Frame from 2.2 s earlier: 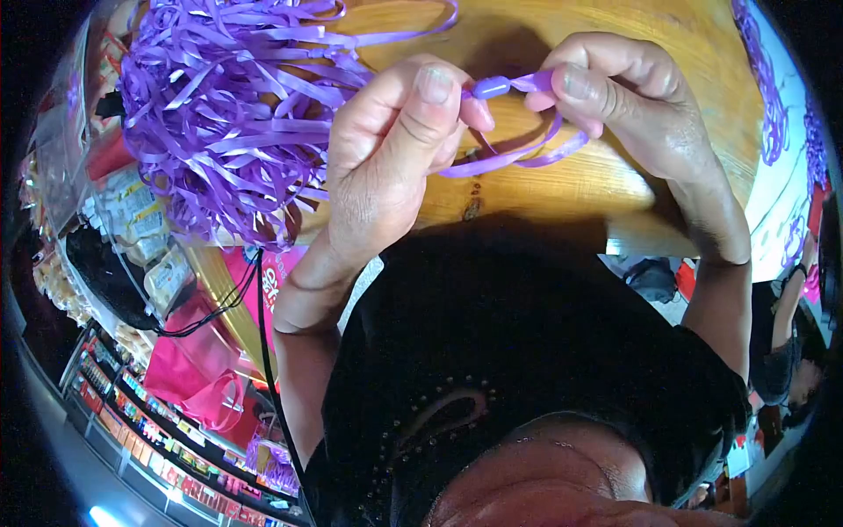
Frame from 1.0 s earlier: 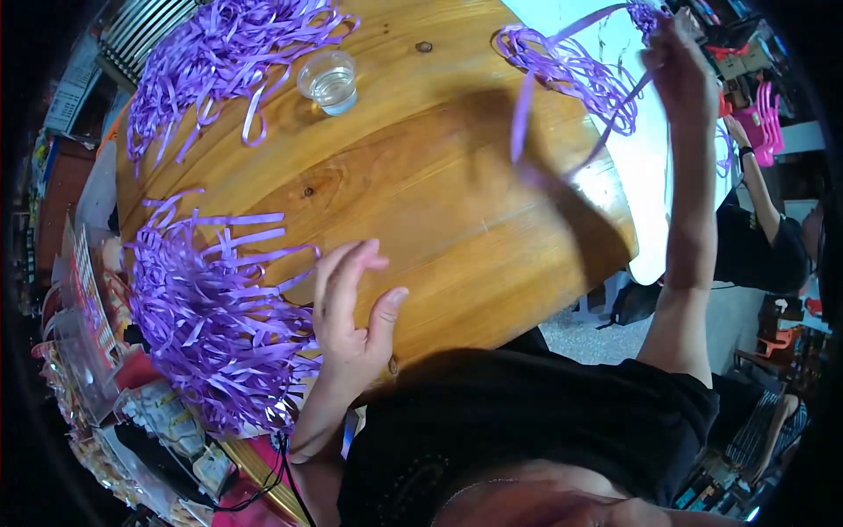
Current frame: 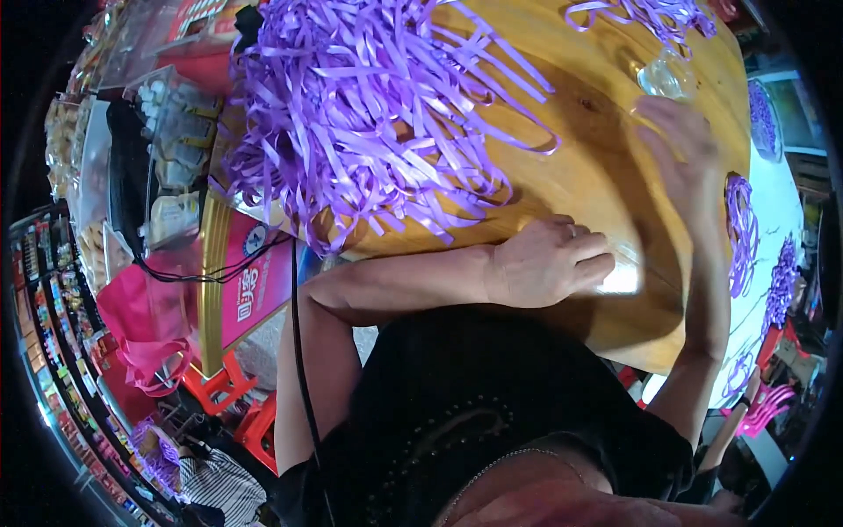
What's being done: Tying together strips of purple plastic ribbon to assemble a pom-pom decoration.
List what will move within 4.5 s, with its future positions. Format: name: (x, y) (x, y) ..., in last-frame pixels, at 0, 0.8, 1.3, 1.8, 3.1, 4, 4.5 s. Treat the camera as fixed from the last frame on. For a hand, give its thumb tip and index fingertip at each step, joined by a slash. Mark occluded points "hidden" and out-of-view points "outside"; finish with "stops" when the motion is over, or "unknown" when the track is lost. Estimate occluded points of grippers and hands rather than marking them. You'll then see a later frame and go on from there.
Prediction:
purple ribbon strip: hidden (351, 66) (536, 105) (635, 177) (609, 171) (628, 172) (619, 179)
left hand: (595, 283)/(589, 268) (595, 280)/(594, 271) (605, 263)/(632, 239) (591, 180)/(580, 173) (625, 181)/(622, 171) (619, 178)/(623, 165) (618, 186)/(620, 169)
right hand: (644, 130)/(644, 110) (374, 61)/(379, 49) (651, 49)/(629, 53) (718, 210)/(711, 189) (675, 209)/(686, 182) (638, 191)/(636, 168) (641, 200)/(647, 186)

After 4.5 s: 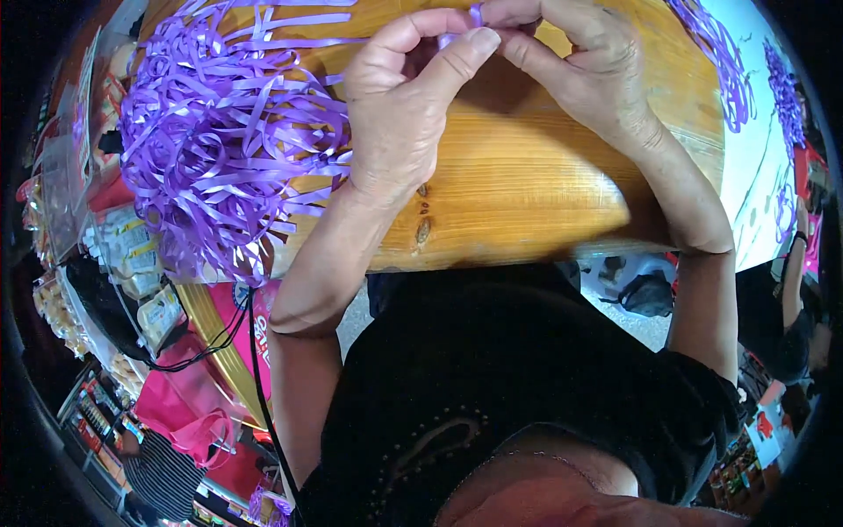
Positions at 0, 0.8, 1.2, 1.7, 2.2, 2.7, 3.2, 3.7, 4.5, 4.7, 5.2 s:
purple ribbon strip: (458, 32) (485, 30) (490, 40) (492, 45) (465, 38) (477, 30) (478, 33) (494, 45) (492, 37) (479, 35) (484, 41)
left hand: (468, 40)/(461, 21) (489, 40)/(490, 21) (479, 38)/(476, 27) (482, 47)/(476, 36) (480, 43)/(474, 37) (468, 33)/(478, 21) (466, 45)/(469, 26) (495, 59)/(491, 48) (480, 50)/(479, 33) (469, 45)/(468, 31) (477, 47)/(478, 42)
right hand: (505, 34)/(495, 12) (516, 46)/(475, 6) (518, 39)/(514, 21) (528, 48)/(524, 21) (516, 48)/(520, 33) (507, 38)/(497, 38) (519, 44)/(518, 17) (540, 53)/(537, 43) (554, 46)/(559, 47) (598, 40)/(602, 14) (529, 50)/(527, 28)

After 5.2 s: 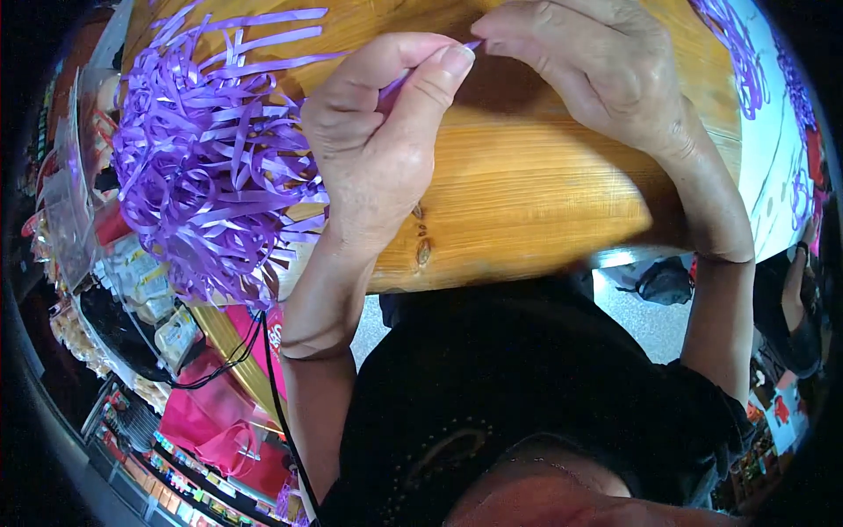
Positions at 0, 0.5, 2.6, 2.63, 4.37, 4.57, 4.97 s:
purple ribbon strip: (466, 47) (440, 30) (398, 48) (401, 44) (446, 62) (438, 52) (485, 44)
left hand: (459, 54)/(460, 48) (421, 48)/(416, 33) (328, 82)/(309, 61) (329, 67)/(309, 46) (504, 55)/(495, 44) (491, 42)/(483, 34) (525, 41)/(509, 23)
right hand: (520, 54)/(515, 27) (511, 29)/outside (577, 13)/outside (595, 32)/(583, 17) (595, 62)/(592, 34) (598, 57)/(587, 22) (576, 54)/(546, 34)

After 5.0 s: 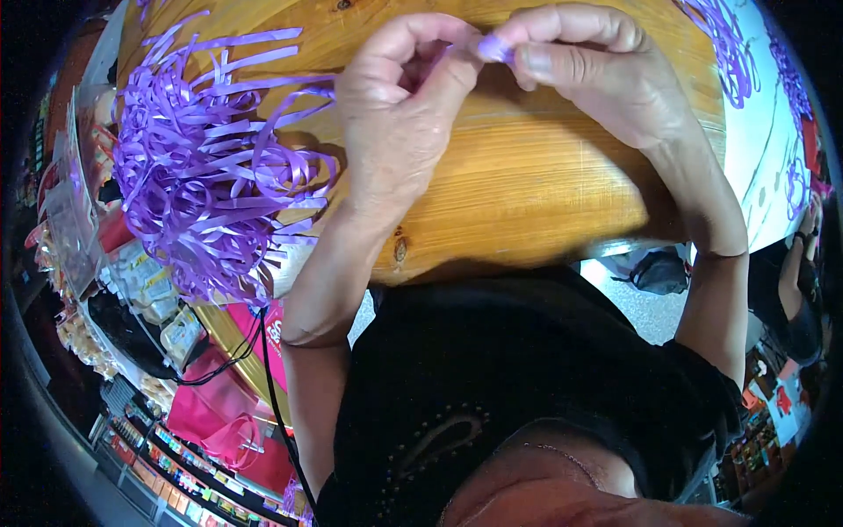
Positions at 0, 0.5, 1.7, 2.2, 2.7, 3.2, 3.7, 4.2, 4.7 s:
purple ribbon strip: (441, 55) (429, 60) (490, 72) (486, 61) (457, 62) (471, 53) (464, 53) (477, 54) (488, 65)
left hand: (482, 48)/(467, 31) (477, 51)/(464, 33) (491, 70)/(490, 56) (473, 64)/(477, 53) (484, 63)/(473, 50) (475, 70)/(472, 45) (470, 71)/(462, 41) (481, 78)/(475, 48) (503, 86)/(497, 62)
right hand: (528, 58)/(498, 41) (519, 53)/(481, 11) (544, 83)/(504, 39) (534, 68)/(532, 31) (536, 64)/(533, 52) (520, 52)/(506, 47) (511, 64)/(504, 37) (539, 70)/(526, 39) (556, 65)/(566, 48)

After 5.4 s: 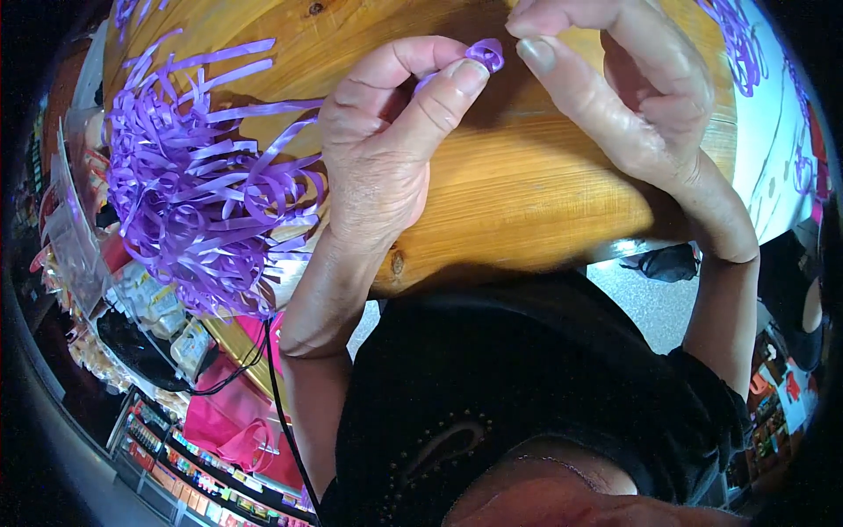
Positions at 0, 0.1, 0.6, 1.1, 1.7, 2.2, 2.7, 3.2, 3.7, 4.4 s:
purple ribbon strip: (468, 58) (467, 56) (474, 55) (471, 56) (460, 67) (480, 71) (499, 89) (414, 64) (393, 79) (449, 38)
left hand: (473, 80)/(464, 51) (469, 77)/(460, 48) (469, 77)/(460, 46) (460, 80)/(450, 42) (464, 88)/(459, 57) (490, 92)/(481, 59) (474, 78)/(472, 53) (440, 60)/(431, 48) (442, 67)/(433, 57) (439, 54)/(430, 24)
right hand: (539, 68)/(543, 39) (533, 73)/(536, 40) (550, 80)/(544, 57) (538, 88)/(541, 73) (532, 75)/(504, 51) (538, 72)/(540, 63) (509, 103)/(484, 40) (559, 26)/outside (546, 68)/(525, 37) (511, 68)/(455, 19)

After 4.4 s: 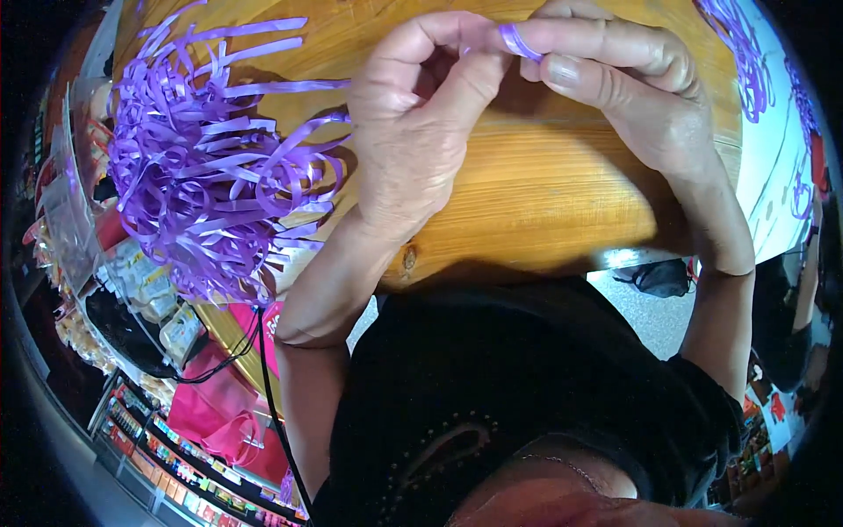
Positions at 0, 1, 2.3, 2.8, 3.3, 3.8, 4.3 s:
purple ribbon strip: (501, 40) (524, 59) (454, 44) (483, 25) (455, 30) (482, 27) (474, 36)
left hand: (485, 53)/(479, 23) (520, 77)/(521, 59) (465, 42)/(455, 38) (481, 46)/(476, 26) (451, 49)/(455, 22) (466, 47)/(466, 23) (457, 48)/(463, 28)
right hand: (558, 77)/(516, 23) (567, 89)/(523, 36) (530, 62)/(533, 24) (555, 56)/(545, 44) (524, 65)/(509, 19) (545, 59)/(535, 30) (535, 57)/(516, 32)

